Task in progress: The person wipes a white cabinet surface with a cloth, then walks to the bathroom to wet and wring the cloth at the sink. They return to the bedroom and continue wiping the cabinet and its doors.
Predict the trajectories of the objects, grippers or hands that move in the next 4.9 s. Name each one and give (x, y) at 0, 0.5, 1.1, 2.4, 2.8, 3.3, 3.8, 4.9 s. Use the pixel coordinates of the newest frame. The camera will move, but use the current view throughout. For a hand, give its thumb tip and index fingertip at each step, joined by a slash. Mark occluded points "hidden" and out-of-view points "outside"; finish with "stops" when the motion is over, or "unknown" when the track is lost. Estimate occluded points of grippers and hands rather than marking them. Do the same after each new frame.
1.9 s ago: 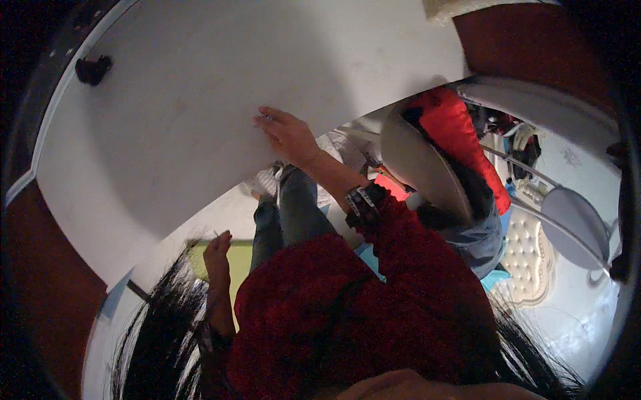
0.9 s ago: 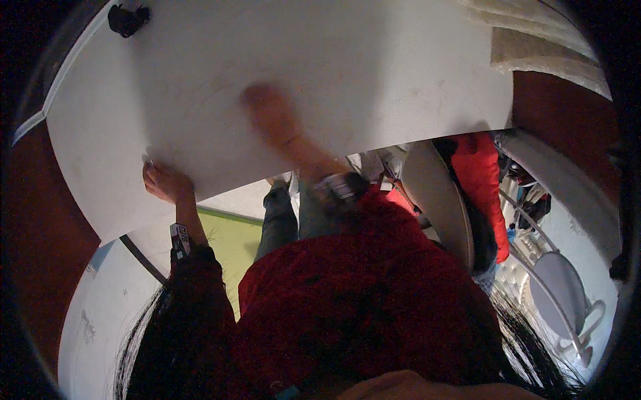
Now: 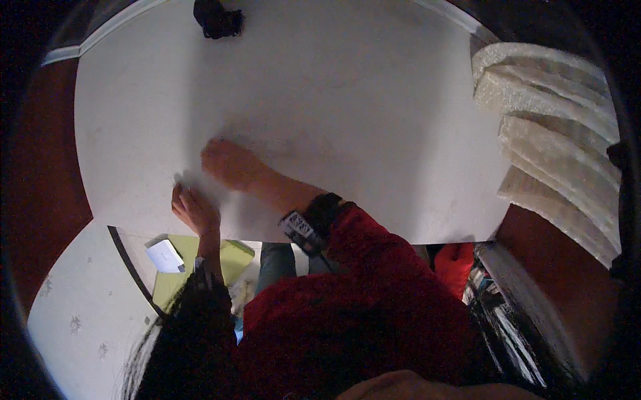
crumpled white cleaning cloth: hidden hidden hidden (274, 206) (245, 198) (193, 135) (149, 236) (138, 298)
flat folded white tissue: (179, 180) (183, 180) (181, 180) (204, 177) (217, 251) (231, 301) (239, 317) (205, 362)
left hand: (192, 189)/(183, 184) (197, 193)/(189, 187) (199, 192)/(190, 185) (206, 184)/(202, 176) (186, 269)/(192, 266) (230, 301)/(238, 299) (239, 319)/(244, 313) (202, 390)/(196, 384)
right hand: (214, 171)/(214, 167) (434, 20)/(437, 24) (309, 1)/outside (271, 195)/(267, 188) (240, 191)/(241, 183) (179, 132)/(188, 125) (146, 240)/(148, 233) (138, 302)/(138, 299)

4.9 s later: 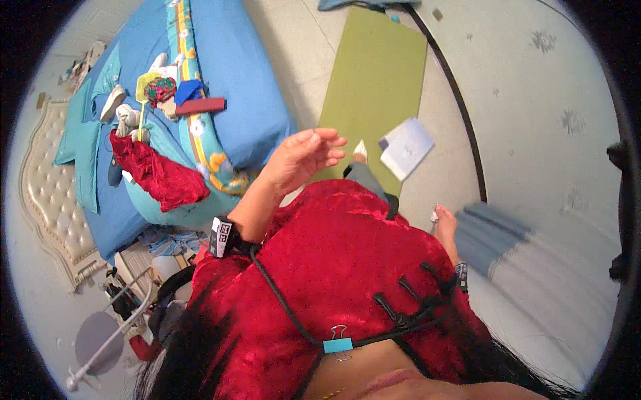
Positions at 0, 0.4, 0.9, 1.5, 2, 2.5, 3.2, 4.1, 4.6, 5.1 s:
crumpled white cleaning cloth: (435, 215) (471, 146) (416, 57) hidden hidden hidden hidden hidden hidden hidden
flat folded white tissue: (322, 148) (335, 83) (287, 48) outside outside outside hidden hidden hidden hidden
left hand: (314, 135)/(334, 134) (340, 87)/(348, 91) (293, 51)/(299, 54) outside outside outside outside unknown
right hand: (438, 206)/(437, 204) (474, 137)/(472, 137) (414, 49)/(412, 50) outside outside outside unknown

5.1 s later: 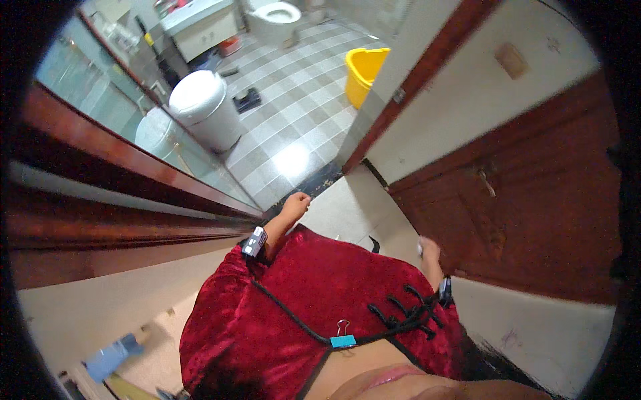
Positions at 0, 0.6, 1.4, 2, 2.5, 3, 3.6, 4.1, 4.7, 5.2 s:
crumpled white cleaning cloth: (420, 248) (323, 64) (315, 15) outside outside outside (194, 18) stops
left hand: (309, 198)/(310, 202) (284, 115)/(285, 119) (244, 57)/(245, 60) (217, 25)/(217, 29) (210, 15)/(210, 19) (205, 9)/(203, 10) (193, 22)/(196, 21) (192, 19)/(195, 19) stops
right hand: (421, 241)/(418, 241) (321, 60)/(320, 62) (313, 13)/(313, 16) outside outside outside/(195, 1) (194, 13)/(194, 14) stops

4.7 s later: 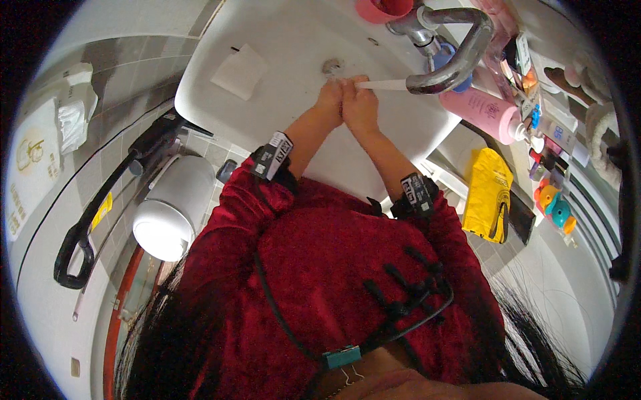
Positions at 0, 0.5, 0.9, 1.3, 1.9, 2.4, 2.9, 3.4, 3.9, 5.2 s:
crumpled white cleaning cloth: (339, 78) (342, 92) (339, 83) (352, 89) (347, 82) (363, 102) (346, 77) (335, 74) (353, 105) (351, 90)
left hand: (349, 78)/(361, 80) (339, 75)/(349, 82) (345, 95)/(352, 87) (335, 89)/(343, 80) (345, 72)/(357, 77) (355, 73)/(368, 84) (322, 71)/(332, 67) (341, 66)/(350, 71) (346, 71)/(361, 82) (347, 71)/(358, 70)
right hand: (350, 79)/(357, 81) (346, 90)/(348, 84) (349, 91)/(350, 85) (377, 74)/(375, 73) (345, 75)/(356, 79) (379, 64)/(375, 68) (372, 77)/(370, 72) (335, 81)/(345, 78) (364, 71)/(373, 71) (352, 77)/(356, 81)

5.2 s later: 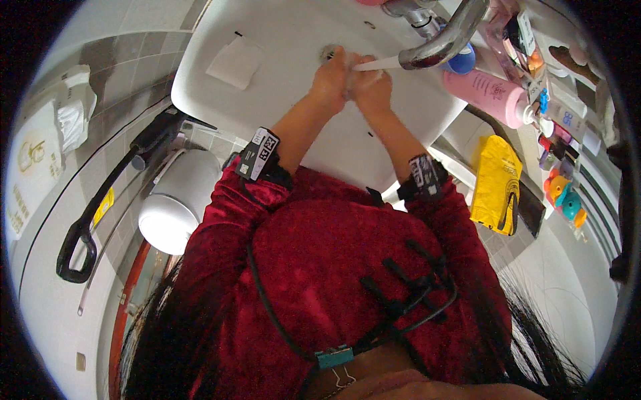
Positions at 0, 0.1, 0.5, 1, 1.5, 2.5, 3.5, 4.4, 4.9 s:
crumpled white cleaning cloth: (350, 76) (337, 62) (342, 71) (342, 82) (343, 76) (345, 83) (328, 65) (343, 44) (324, 37)
left hand: (345, 56)/(356, 55) (342, 56)/(352, 53) (343, 73)/(343, 55) (349, 64)/(346, 68) (318, 61)/(322, 64) (342, 56)/(358, 61) (329, 51)/(354, 51) (329, 27)/(343, 30) (321, 18)/(328, 24)
right hand: (350, 62)/(355, 66) (342, 65)/(350, 70) (349, 72)/(357, 72) (370, 66)/(375, 65) (365, 61)/(367, 56) (366, 60)/(360, 65) (320, 73)/(329, 72) (408, 43)/(422, 32) (381, 40)/(396, 24)

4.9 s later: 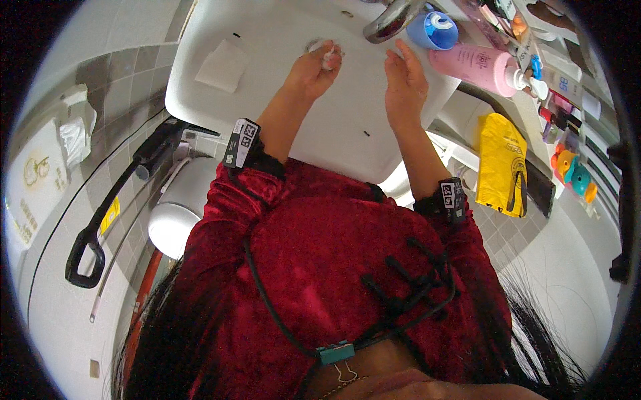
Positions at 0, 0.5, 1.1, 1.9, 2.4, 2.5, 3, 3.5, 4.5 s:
crumpled white cleaning cloth: (329, 58) hidden hidden hidden (278, 89) (256, 98) (136, 215) (136, 285) (112, 318)
left hand: (323, 40)/(331, 44) (327, 45)/(338, 48) (327, 37)/(347, 38) (304, 8)/(299, 29) (251, 61)/(279, 72) (209, 91)/(253, 78) (133, 238)/(126, 214) (147, 288)/(147, 285) (117, 325)/(114, 320)
right hand: (383, 62)/(395, 44) (323, 70)/(327, 49) (332, 40)/(342, 19) (372, 61)/(366, 56) (350, 79)/(349, 52) (340, 78)/(330, 46) (146, 211)/(139, 200) (127, 288)/(128, 286) (105, 317)/(106, 313)

